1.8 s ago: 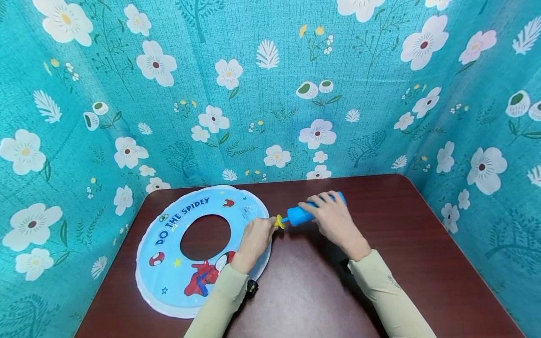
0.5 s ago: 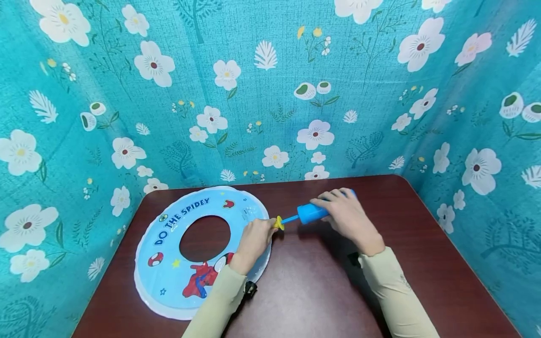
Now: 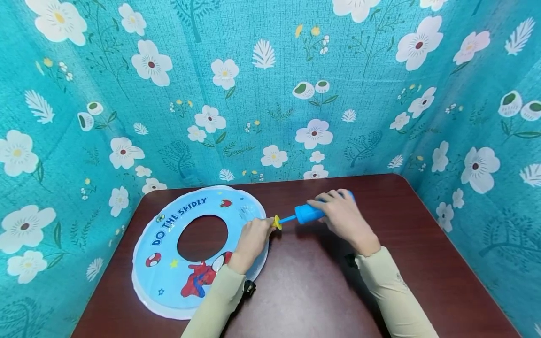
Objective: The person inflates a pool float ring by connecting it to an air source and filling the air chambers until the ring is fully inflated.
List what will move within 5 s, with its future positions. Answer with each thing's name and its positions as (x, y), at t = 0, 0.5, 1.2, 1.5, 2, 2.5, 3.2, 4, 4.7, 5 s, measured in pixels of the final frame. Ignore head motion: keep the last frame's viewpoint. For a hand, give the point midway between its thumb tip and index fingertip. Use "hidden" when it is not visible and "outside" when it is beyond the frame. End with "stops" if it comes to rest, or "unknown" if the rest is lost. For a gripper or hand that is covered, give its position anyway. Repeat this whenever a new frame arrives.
blue hand air pump with yellow nozzle: (314, 211) (305, 213) (308, 211) (299, 216) (318, 208) (303, 214) (315, 209) (310, 212) (300, 216) (310, 212)
right hand: (318, 212) (308, 215) (309, 213) (297, 218) (327, 209) (302, 217) (323, 208) (318, 211) (299, 219) (314, 212)

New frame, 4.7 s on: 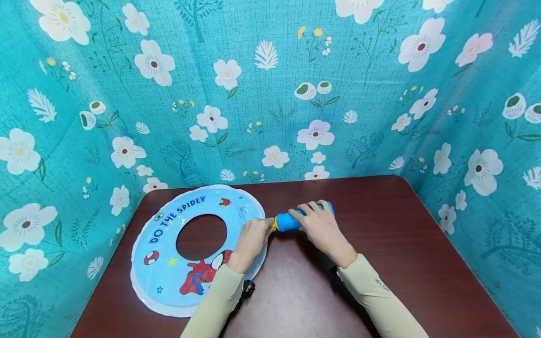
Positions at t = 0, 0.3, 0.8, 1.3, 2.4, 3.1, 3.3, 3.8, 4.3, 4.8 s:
blue hand air pump with yellow nozzle: (301, 217) (311, 212) (306, 212) (310, 211) (302, 216) (315, 212) (306, 216) (308, 215) (315, 212) (304, 217)
right hand: (300, 219) (315, 213) (307, 215) (315, 212) (303, 218) (320, 213) (306, 218) (312, 216) (322, 212) (306, 219)

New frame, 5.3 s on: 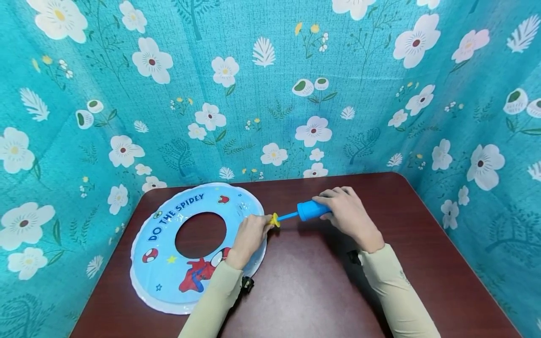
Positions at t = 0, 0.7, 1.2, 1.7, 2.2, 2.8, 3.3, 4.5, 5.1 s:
blue hand air pump with yellow nozzle: (314, 208) (306, 210) (309, 209) (301, 212) (318, 206) (298, 212) (317, 204) (311, 207) (311, 207)
right hand: (322, 209) (310, 212) (315, 211) (302, 215) (329, 205) (298, 214) (329, 203) (318, 207) (320, 207)

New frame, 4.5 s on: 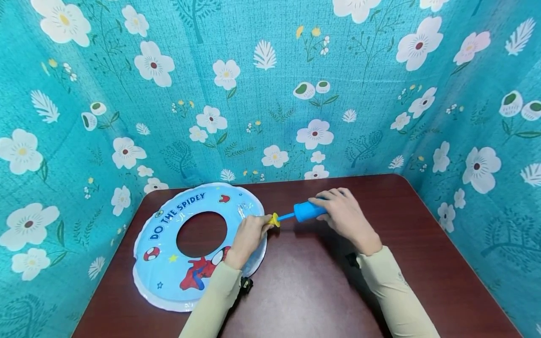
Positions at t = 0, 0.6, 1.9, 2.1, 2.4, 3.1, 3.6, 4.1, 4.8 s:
blue hand air pump with yellow nozzle: (312, 209) (312, 210) (306, 212) (301, 215) (304, 213) (316, 208) (299, 216) (316, 209) (311, 210)
right hand: (318, 210) (320, 210) (310, 214) (301, 218) (309, 216) (331, 207) (299, 218) (329, 208) (320, 210)

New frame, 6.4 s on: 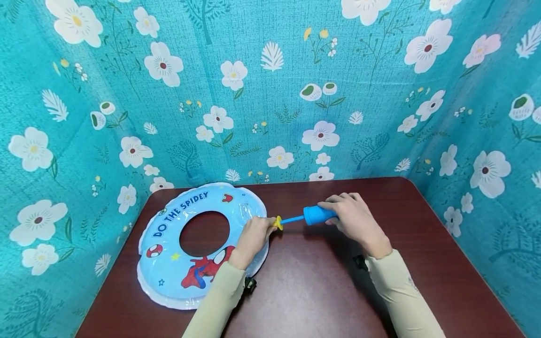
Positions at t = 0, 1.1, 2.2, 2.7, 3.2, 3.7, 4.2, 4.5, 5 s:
blue hand air pump with yellow nozzle: (318, 214) (320, 211) (312, 214) (310, 214) (305, 216) (318, 212) (302, 218) (309, 215) (318, 213)
right hand: (328, 214) (333, 211) (319, 215) (316, 216) (308, 219) (328, 212) (302, 221) (313, 217) (328, 213)

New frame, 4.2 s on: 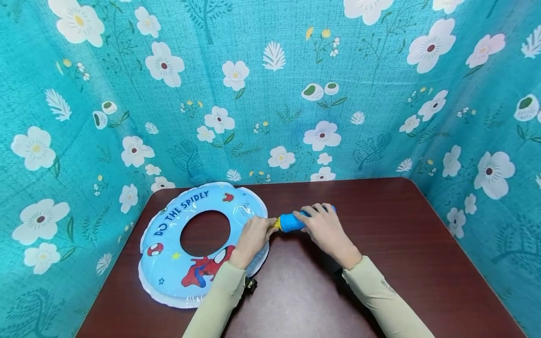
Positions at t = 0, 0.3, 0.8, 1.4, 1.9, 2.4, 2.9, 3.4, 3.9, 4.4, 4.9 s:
blue hand air pump with yellow nozzle: (303, 219) (310, 215) (320, 213) (307, 218) (324, 212) (306, 218) (322, 212) (311, 214) (308, 216) (317, 213) (304, 218)
right hand: (303, 221) (315, 217) (329, 214) (310, 220) (338, 211) (308, 220) (334, 213) (315, 217) (312, 218) (327, 212) (304, 221)

